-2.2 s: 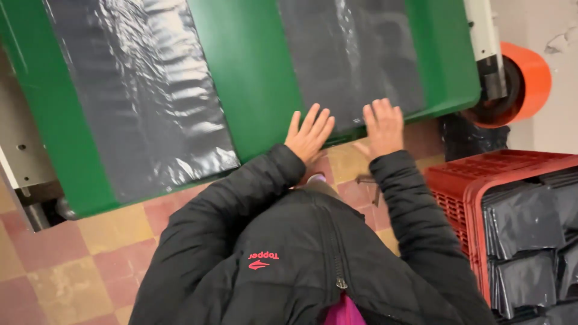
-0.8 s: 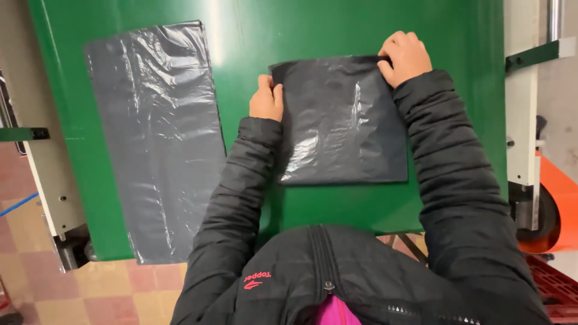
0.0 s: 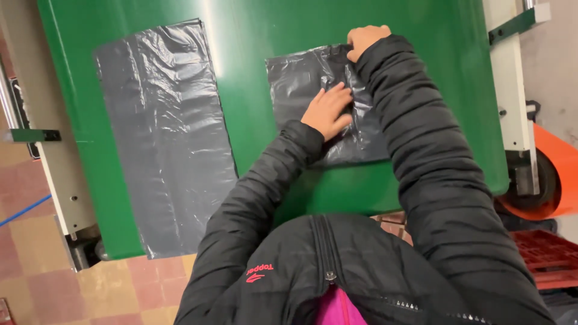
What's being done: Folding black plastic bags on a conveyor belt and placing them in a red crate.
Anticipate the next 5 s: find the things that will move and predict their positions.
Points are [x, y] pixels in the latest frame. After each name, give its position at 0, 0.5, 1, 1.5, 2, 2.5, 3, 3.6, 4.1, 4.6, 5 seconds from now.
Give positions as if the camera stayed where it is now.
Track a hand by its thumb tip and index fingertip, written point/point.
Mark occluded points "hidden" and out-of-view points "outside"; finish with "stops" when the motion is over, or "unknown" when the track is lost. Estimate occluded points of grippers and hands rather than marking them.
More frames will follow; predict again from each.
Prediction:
black plastic bag: [321, 104] [346, 154] [348, 157] [360, 158] [347, 162] [388, 160] stops
black plastic bag: [167, 135] [167, 135] [167, 135] [167, 135] [167, 135] [232, 138] [253, 123] [261, 118] [251, 115] [251, 136] [243, 139]
left hand: [349, 118]/[349, 94] [271, 146]/[296, 139] [318, 204]/[318, 200] [327, 157]/[328, 171] [280, 213]/[264, 199] [168, 285]/[154, 269] [116, 223]/[118, 215] [137, 89]/[134, 91] [197, 136]/[191, 117] [128, 160]/[156, 150] [162, 218]/[155, 214]
right hand: [351, 53]/[355, 41] [376, 183]/[376, 183] [383, 199]/[381, 193] [367, 197]/[361, 188] [345, 215]/[350, 206] [221, 282]/[194, 276] [251, 189]/[249, 184] [206, 82]/[202, 66] [208, 88]/[206, 75] [216, 188]/[211, 190] [212, 206]/[203, 203]

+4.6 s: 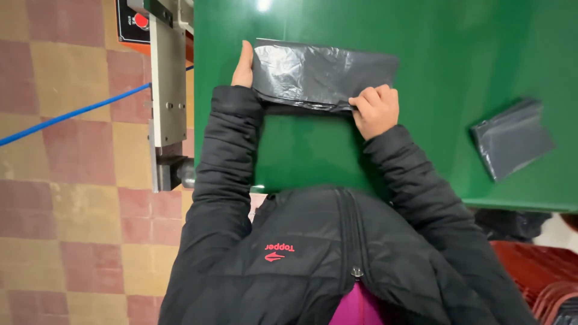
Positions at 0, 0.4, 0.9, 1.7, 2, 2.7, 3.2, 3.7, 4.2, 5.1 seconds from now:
black plastic bag: [323, 77] [320, 85] [337, 87] [437, 106] [486, 100] [442, 113] [517, 272] outside hidden hidden
black plastic bag: hidden hidden hidden hidden hidden hidden hidden hidden [449, 41] [483, 73]
left hand: [244, 45]/[269, 46] [274, 122]/[275, 114] [301, 68]/[301, 96] [442, 93]/[442, 85] [505, 75]/[496, 66] [496, 139]/[515, 128] [532, 259]/[551, 253] [467, 222]/[458, 216] [408, 195]/[397, 189] [427, 161]/[431, 143]
right hand: [354, 103]/[353, 103] [342, 123]/[340, 115] [335, 134]/[331, 135] [461, 131]/[471, 122] [536, 112]/[568, 110] [508, 155]/outside [552, 292]/[544, 294] outside [476, 188]/[499, 176] [518, 130]/[530, 128]

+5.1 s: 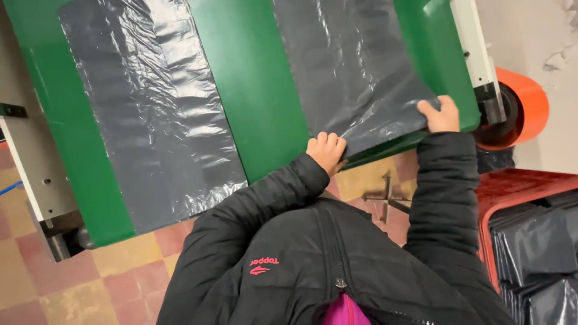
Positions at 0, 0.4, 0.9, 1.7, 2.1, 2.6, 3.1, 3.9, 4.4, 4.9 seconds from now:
black plastic bag: [352, 68] [315, 72] [308, 77] [309, 90] [328, 110] [355, 113] [356, 111] [374, 94] stops
black plastic bag: [152, 104] [152, 104] [152, 104] [152, 104] [152, 104] [152, 104] [152, 104] [114, 180] [115, 145] [186, 86]
left hand: [342, 162]/[337, 145] [278, 148]/[281, 140] [248, 34]/[241, 33] [238, 84]/[265, 76] [293, 151]/[287, 134] [341, 123]/[336, 130] [330, 101]/[319, 103] [205, 208]/[184, 187] [181, 168]/[183, 158] [175, 41]/[169, 42]
right hand: [418, 105]/[429, 100] [429, 101]/[416, 111] [347, 21]/[364, 16] [348, 100]/[341, 93] [361, 130]/[357, 124] [346, 153]/[338, 147] [367, 125]/[359, 122] [246, 203]/[227, 187] [293, 143]/[287, 136] [253, 33]/[252, 18]

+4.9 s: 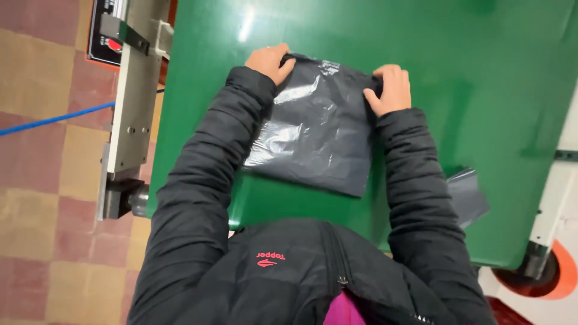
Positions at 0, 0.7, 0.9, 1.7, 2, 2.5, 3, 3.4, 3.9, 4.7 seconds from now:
black plastic bag: [314, 125] [316, 117] [297, 129] [299, 149] [317, 139] [310, 144] [382, 156] [408, 156] [372, 139] [489, 273]
left hand: [295, 59]/[286, 56] [325, 116]/[329, 107] [253, 84]/[282, 92] [262, 191]/[260, 187] [297, 136]/[295, 147] [303, 132]/[289, 133] [392, 168]/[386, 157] [424, 148]/[411, 143] [416, 170]/[419, 161] [517, 323]/outside
right hand: [370, 89]/[379, 77] [355, 101]/[358, 85] [346, 147]/[344, 139] [289, 206]/[285, 188] [309, 189]/[308, 182] [327, 175]/[322, 167] [414, 185]/[433, 177] [448, 179]/[479, 176] [436, 196]/[482, 184] [528, 312]/[539, 312]

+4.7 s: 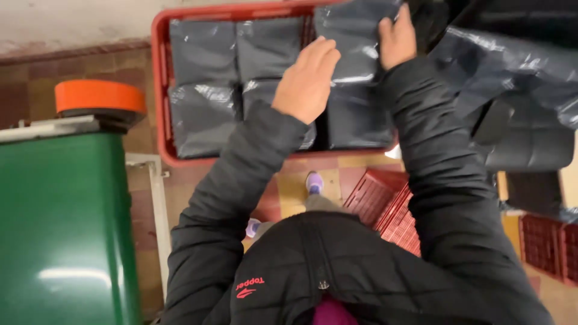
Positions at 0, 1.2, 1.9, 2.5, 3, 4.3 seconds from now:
black plastic bag: hidden [108, 188] [123, 166] [95, 174] [118, 145] [145, 167]
left hand: [322, 81]/[334, 54] [227, 219]/[228, 225] [192, 197]/[167, 185] [168, 215]/[161, 213] [93, 150]/[95, 149] [142, 202]/[141, 190]
right hand: [384, 21]/[392, 3] [259, 195]/[251, 186] [210, 111]/[219, 87] [195, 124]/[195, 118] [109, 75]/[131, 89] [192, 143]/[181, 145]

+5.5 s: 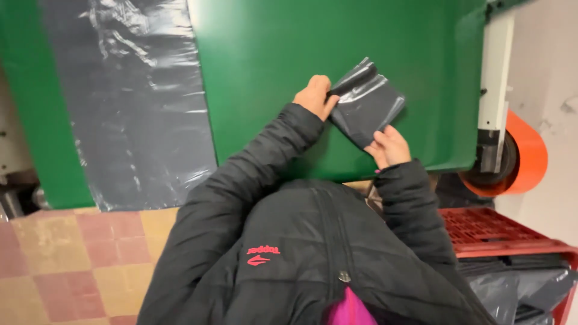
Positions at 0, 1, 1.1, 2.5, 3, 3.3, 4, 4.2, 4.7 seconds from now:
black plastic bag: [366, 104] [313, 96] [313, 96] [313, 96] [313, 96] [313, 96] [313, 96] [313, 96] hidden
black plastic bag: [131, 95] [153, 76] [157, 75] [166, 48] [145, 83] [144, 86] [194, 79] [196, 78] [352, 38]
left hand: [337, 97]/[327, 88] [124, 155]/[124, 142] [127, 154]/[128, 142] [104, 16]/[157, 21] [126, 121]/[103, 92] [128, 128]/[125, 128] [169, 70]/[159, 65] [173, 58]/[154, 46] [332, 16]/[322, 6]
right hand: [379, 131]/[373, 121] [224, 151]/[217, 145] [237, 152]/[233, 145] [194, 30]/[194, 23] [196, 105]/[193, 103] [157, 126]/[142, 105] [212, 103]/[204, 91] [212, 106]/[209, 93] [367, 47]/[393, 42]

